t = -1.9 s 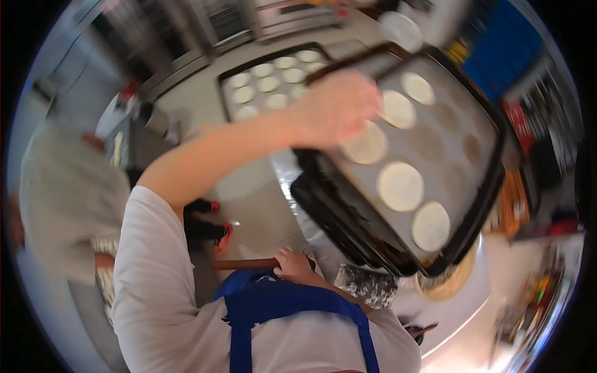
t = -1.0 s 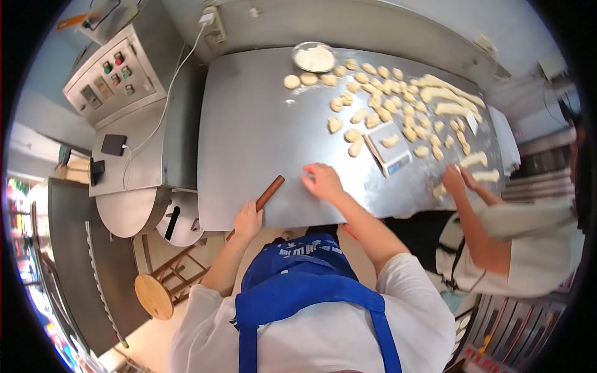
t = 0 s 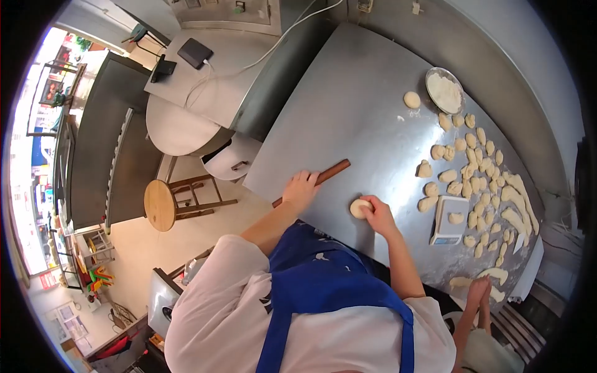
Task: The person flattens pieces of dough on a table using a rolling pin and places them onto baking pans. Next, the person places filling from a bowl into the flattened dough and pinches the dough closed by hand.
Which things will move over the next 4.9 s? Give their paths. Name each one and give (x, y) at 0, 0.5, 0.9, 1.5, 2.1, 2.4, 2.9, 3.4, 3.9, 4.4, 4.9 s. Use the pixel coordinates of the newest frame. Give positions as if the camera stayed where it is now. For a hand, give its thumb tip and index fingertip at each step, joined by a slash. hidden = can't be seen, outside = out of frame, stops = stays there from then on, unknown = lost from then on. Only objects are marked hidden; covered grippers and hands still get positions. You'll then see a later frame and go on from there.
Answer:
wooden rolling pin: (315, 181) (318, 180) (325, 182) (357, 218) (364, 211) (366, 216) (353, 222) (368, 200) (372, 200) (346, 241) (291, 323)
round dough disc: (359, 208) (361, 209) (362, 210) (364, 212) (364, 212) (365, 211) (361, 210) (361, 210) (361, 210) (367, 233) outside
left hand: (319, 187)/(317, 173) (312, 192)/(313, 174) (313, 194)/(317, 177) (336, 219)/(346, 202) (351, 203)/(359, 184) (369, 199)/(371, 193) (351, 203)/(348, 184) (357, 187)/(363, 162) (360, 183)/(364, 164) (359, 234)/(363, 231) outside
right hand: (362, 206)/(363, 201) (344, 210)/(350, 207) (344, 196)/(360, 178) (372, 221)/(379, 221) (379, 217)/(393, 206) (373, 224)/(385, 212) (372, 231)/(377, 226) (385, 197)/(402, 187) (386, 191)/(400, 180) (350, 251)/(357, 250) (282, 328)/(286, 331)

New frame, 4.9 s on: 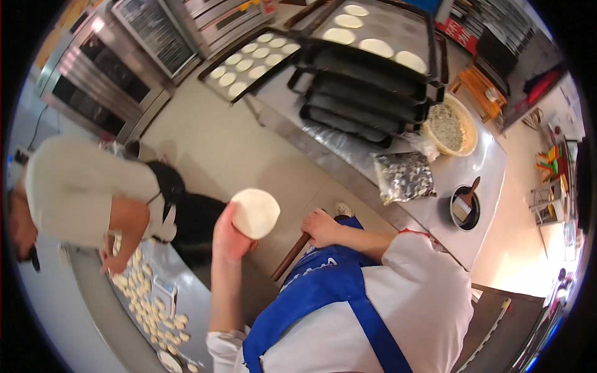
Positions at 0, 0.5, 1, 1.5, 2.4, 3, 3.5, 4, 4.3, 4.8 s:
wooden rolling pin: (295, 253) (332, 186) (326, 179) (255, 291) (268, 355) (245, 357) (255, 355) (250, 356) (230, 337) (233, 335)
round dough disc: (254, 213) (381, 28) stops
round dough disc: (192, 367) (192, 367) (192, 367) (192, 367) (193, 369) hidden hidden hidden (220, 344) (220, 344)
left hand: (231, 202)/(244, 195) (376, 10)/(380, 17) (359, 26)/(358, 15) (273, 295)/(261, 295) (267, 352)/(275, 355) (248, 355)/(253, 360) (263, 353)/(261, 359) (258, 353)/(255, 360) (242, 339)/(234, 348) (242, 334)/(236, 342)
right hand: (310, 240)/(307, 233) (349, 180)/(344, 171) (342, 173)/(338, 165) (253, 283)/(245, 285) (196, 368)/(190, 363) (231, 345)/(229, 343) (238, 349)/(226, 357) (242, 350)/(230, 354) (221, 329)/(215, 328) (226, 322)/(219, 327)

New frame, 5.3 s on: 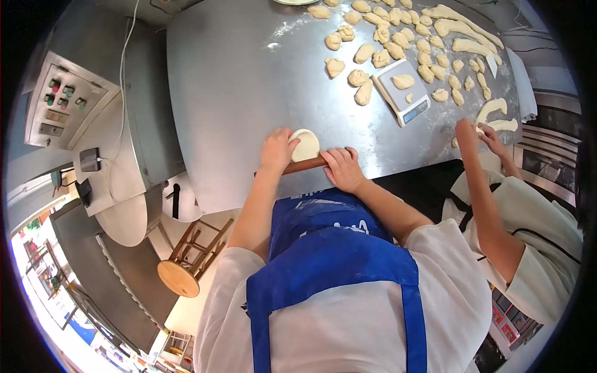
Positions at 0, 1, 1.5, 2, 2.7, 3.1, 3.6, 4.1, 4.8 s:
wooden rolling pin: (306, 164) (290, 130) (287, 127) (320, 186) (332, 342) (327, 367) (326, 367) (335, 343) (263, 182)
round dough disc: (304, 145) (293, 146) (293, 146) (309, 169) (371, 354) outside (363, 367) stops
left hand: (296, 142)/(291, 135) (278, 117)/(260, 95) (274, 118)/(269, 107) (305, 177)/(303, 173) (383, 367)/(379, 362) outside outside (320, 321)/(336, 315) (265, 191)/(258, 172)
right hand: (326, 168)/(322, 150) (304, 115)/(309, 91) (295, 108)/(298, 86) (325, 182)/(328, 176) (324, 321)/(330, 321) (317, 346)/(324, 349) (316, 348)/(323, 350) (334, 323)/(340, 322) (304, 236)/(308, 224)

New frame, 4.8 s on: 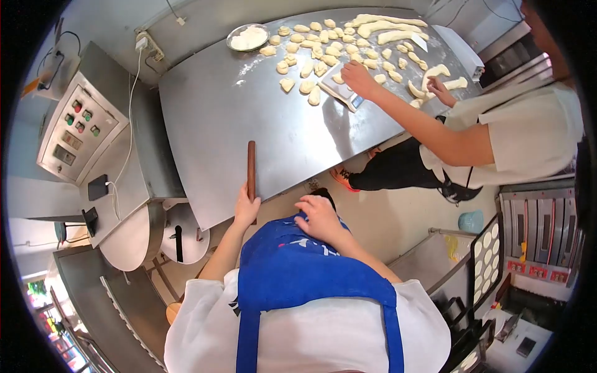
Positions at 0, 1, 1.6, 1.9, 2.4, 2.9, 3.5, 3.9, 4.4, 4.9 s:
wooden rolling pin: (251, 179) (255, 95) (261, 84) stops
large beige bowl of filling: outside outside outside outside (349, 371) (339, 358) (294, 194) (278, 154) (282, 144) (282, 135)
small dough piece: hidden hidden hidden hidden (325, 119) (325, 119) (325, 119) (325, 119) (346, 104) (287, 132)
left hand: (257, 199)/(248, 184) (252, 115)/(255, 101) (317, 156)/(330, 150) (317, 217)/(330, 213) (305, 271)/(314, 265) (345, 324)/(344, 321) (246, 212)/(247, 208) (253, 190)/(253, 191) (254, 178)/(244, 173) (284, 137)/(291, 130)
right hand: (298, 219)/(299, 206) (340, 184)/(344, 183) (333, 317)/(333, 316) (337, 365)/(333, 359) outside/(336, 372) outside (340, 221)/(337, 218) (336, 125)/(332, 137) (347, 105)/(346, 101) (289, 129)/(281, 118)

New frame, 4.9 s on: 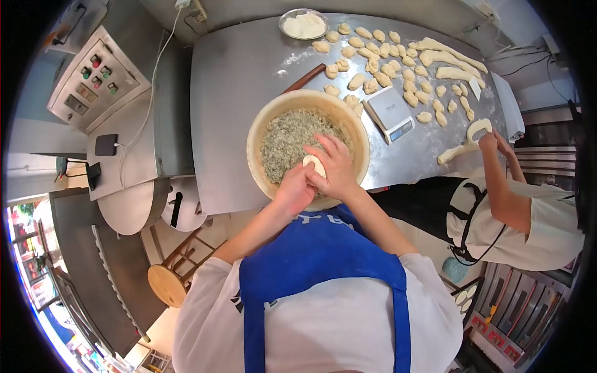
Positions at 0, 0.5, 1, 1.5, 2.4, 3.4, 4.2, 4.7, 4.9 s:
small dough piece: (314, 166) (305, 160) (318, 174) (305, 181) (286, 191) (297, 179) (297, 175) (291, 174) (298, 179)
left hand: (309, 161)/(318, 154) (304, 160)/(310, 146) (294, 161)/(312, 148) (276, 162)/(300, 154) (281, 181)/(289, 174) (299, 170)/(304, 163) (298, 165)/(303, 157) (287, 163)/(299, 160) (296, 169)/(304, 165)
right hand: (317, 159)/(312, 144) (310, 159)/(303, 146) (316, 167)/(306, 157) (294, 176)/(291, 161) (315, 173)/(329, 176) (329, 151)/(318, 166) (305, 176)/(303, 166) (334, 145)/(325, 155) (329, 150)/(325, 160)

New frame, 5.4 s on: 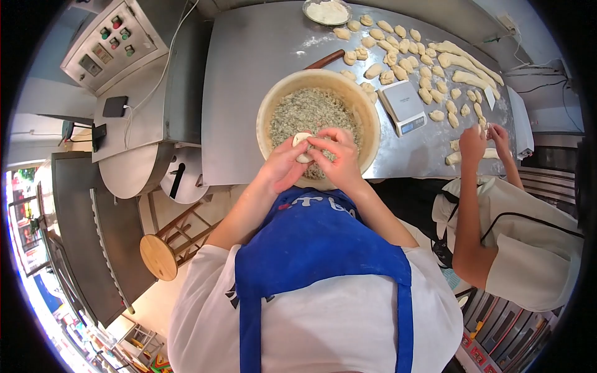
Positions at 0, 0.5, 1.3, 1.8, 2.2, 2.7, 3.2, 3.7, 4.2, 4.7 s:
small dough piece: (303, 146) (301, 143) (311, 121) (303, 128) (296, 135) (353, 142) (387, 148) hidden hidden hidden
small dough piece: hidden hidden hidden hidden hidden hidden hidden (327, 143) (296, 143) hidden
lump of grey-green filling: (318, 140) (303, 142) hidden hidden hidden hidden hidden hidden hidden hidden
left hand: (304, 139)/(312, 131) (298, 135)/(307, 129) (310, 126)/(306, 114) (287, 130)/(292, 121) (298, 128)/(294, 113) (304, 133)/(321, 131) (310, 149)/(315, 147) (312, 128)/(331, 128) (298, 135)/(310, 133) (278, 143)/(297, 143)
right hand: (313, 150)/(312, 134) (324, 135)/(323, 129) (319, 107)/(305, 116) (291, 140)/(287, 138) (301, 117)/(283, 115) (317, 136)/(308, 130) (391, 147)/(393, 138) (337, 140)/(330, 124) (303, 140)/(293, 128) (284, 150)/(277, 143)

